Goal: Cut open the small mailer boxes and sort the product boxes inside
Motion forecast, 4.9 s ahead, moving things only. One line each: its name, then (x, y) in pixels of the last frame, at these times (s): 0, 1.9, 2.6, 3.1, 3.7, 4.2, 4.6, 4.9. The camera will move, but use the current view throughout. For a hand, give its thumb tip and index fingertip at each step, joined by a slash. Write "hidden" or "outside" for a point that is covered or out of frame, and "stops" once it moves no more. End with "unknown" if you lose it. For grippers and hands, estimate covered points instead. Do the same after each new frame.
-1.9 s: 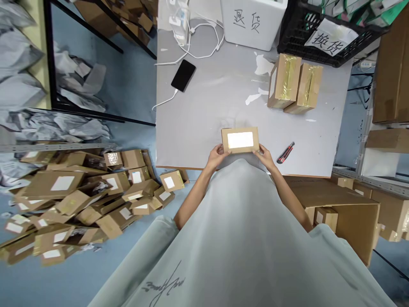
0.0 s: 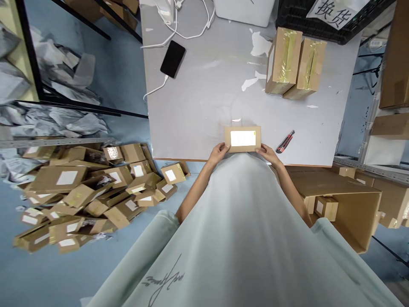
small taped cardboard mailer box: (243, 139) (250, 134) (256, 133) (253, 134) (243, 135) (237, 138) stops
cardboard box with yellow tape: (308, 67) (308, 67) (308, 67) (308, 67) (308, 67) (308, 67) (311, 71) (317, 71)
left hand: (230, 145)/(228, 143) (239, 136)/(238, 136) (231, 133)/(232, 134) (237, 135)/(237, 133) (227, 132)/(228, 130) (247, 101)/(242, 94) (278, 77)/(270, 66) (278, 83)/(269, 73)
right hand: (254, 149)/(254, 143) (262, 139)/(260, 132) (278, 131)/(277, 130) unknown

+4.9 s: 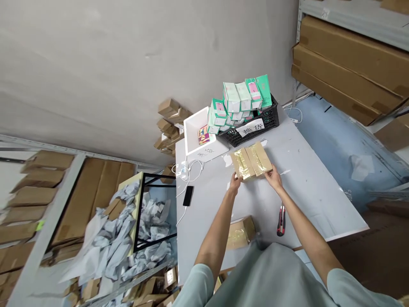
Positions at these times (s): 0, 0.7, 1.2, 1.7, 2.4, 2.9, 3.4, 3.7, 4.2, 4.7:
small taped cardboard mailer box: (240, 233) (240, 233) (242, 228) (242, 226) (244, 226) (239, 224) (241, 226) (243, 225) (249, 226) (250, 226)
red and black utility knife: (281, 220) (281, 220) (265, 209) (224, 237) (229, 238) (229, 234) (245, 230) (257, 227) (263, 229) (266, 229)
cardboard box with yellow tape and white label: (243, 164) (255, 160) stops
cardboard box with yellow tape: (259, 159) (270, 153) stops
left hand: (244, 176)/(238, 171) (244, 205)/(240, 199) (230, 242)/(222, 219) (231, 247)/(226, 220) (230, 247)/(226, 220) (231, 245)/(226, 220) (231, 244)/(226, 219) (232, 242)/(226, 220) (230, 224)/(228, 218) (231, 224)/(228, 219)
right hand: (265, 172)/(269, 165) (283, 216)/(290, 217) (260, 214)/(268, 213) (214, 239)/(227, 233) (225, 243)/(230, 235) (223, 241)/(227, 235) (238, 235)/(243, 233) (252, 229)/(253, 229) (255, 232)/(256, 233) (256, 233)/(258, 232)

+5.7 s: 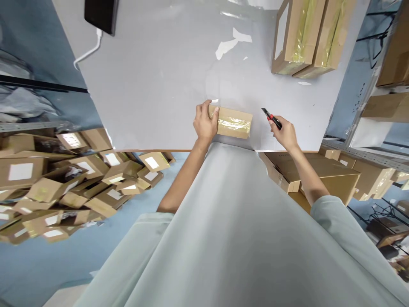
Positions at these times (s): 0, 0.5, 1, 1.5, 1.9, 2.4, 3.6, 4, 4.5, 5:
small taped cardboard mailer box: (233, 123) (226, 122) (226, 125) (227, 125) (226, 125) (226, 126) (226, 125) (224, 126) (227, 122) (226, 123)
red and black utility knife: (273, 120) (252, 133) (236, 136) (237, 137) (236, 137) (214, 136) (206, 140) (230, 149) (245, 132) (244, 134)
left hand: (217, 108)/(212, 101) (199, 106)/(202, 100) (208, 128)/(211, 112) (210, 129)/(214, 114) (210, 130)/(213, 112) (208, 115)/(211, 112) (207, 113)/(210, 112) (210, 115)/(214, 110) (237, 131)/(241, 120) (238, 131)/(241, 121)
right hand: (269, 120)/(268, 123) (243, 127)/(249, 131) (234, 140)/(241, 127) (234, 141)/(242, 126) (234, 140)/(241, 126) (213, 142)/(215, 124) (210, 148)/(210, 137) (228, 155)/(232, 138) (244, 136)/(249, 122) (243, 136)/(248, 122)

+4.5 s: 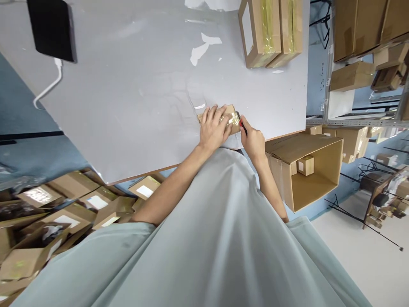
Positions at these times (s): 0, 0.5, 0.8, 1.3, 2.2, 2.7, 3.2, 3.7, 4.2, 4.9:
small taped cardboard mailer box: (222, 119) (222, 120) (222, 121) (223, 122) (199, 133) (207, 134) (208, 136) (207, 135) (208, 135) (197, 137)
red and black utility knife: (242, 125) (241, 126) (240, 128) (240, 127) (237, 129) (222, 134) (202, 140) (201, 138) (224, 135) (238, 129)
left hand: (235, 125)/(234, 115) (235, 125)/(234, 115) (236, 126)/(235, 116) (240, 131)/(236, 119) (198, 153)/(186, 129) (194, 146)/(184, 130) (198, 147)/(186, 127) (198, 147)/(186, 126) (197, 146)/(187, 125) (175, 148)/(167, 125)
right hand: (242, 128)/(242, 115) (241, 128)/(241, 114) (240, 130)/(241, 113) (244, 132)/(241, 122) (231, 127)/(230, 128) unknown

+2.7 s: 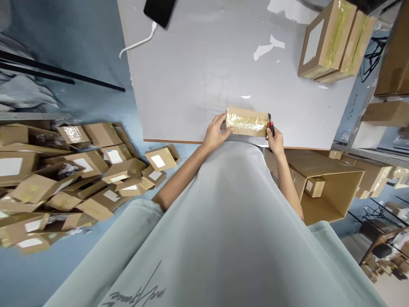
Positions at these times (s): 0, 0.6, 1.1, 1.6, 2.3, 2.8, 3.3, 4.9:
small taped cardboard mailer box: (247, 122) (247, 125) (246, 123) (246, 124) (237, 122) (256, 119) (258, 117) (259, 120)
red and black utility knife: (259, 126) (242, 125) (242, 124) (261, 128) (277, 126) (271, 125) (271, 124) (246, 125)
left hand: (234, 129)/(229, 113) (236, 131)/(231, 111) (236, 131)/(231, 110) (236, 130)/(231, 110) (218, 125)/(215, 104) (239, 127)/(238, 111) (243, 119)/(244, 103) (243, 110)/(244, 107)

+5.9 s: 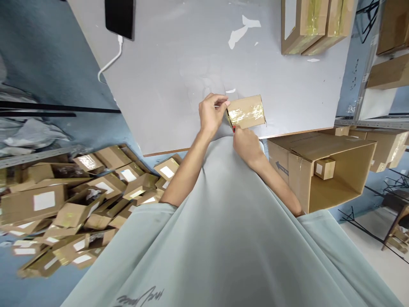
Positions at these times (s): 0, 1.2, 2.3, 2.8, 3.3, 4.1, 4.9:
red and black utility knife: (234, 129) (270, 123) (269, 112) (269, 120) (271, 126) (291, 111) (289, 111)
left hand: (232, 102)/(229, 99) (241, 129)/(233, 119) (261, 116)/(259, 109) (262, 119)/(260, 113) (261, 116)/(259, 111) (232, 113)/(215, 106) (229, 104)/(225, 104)
right hand: (235, 136)/(232, 134) (262, 126)/(262, 128) (264, 119)/(266, 111) (266, 128)/(266, 122) (262, 134)/(263, 128) (275, 114)/(275, 106) (269, 111)/(267, 109)

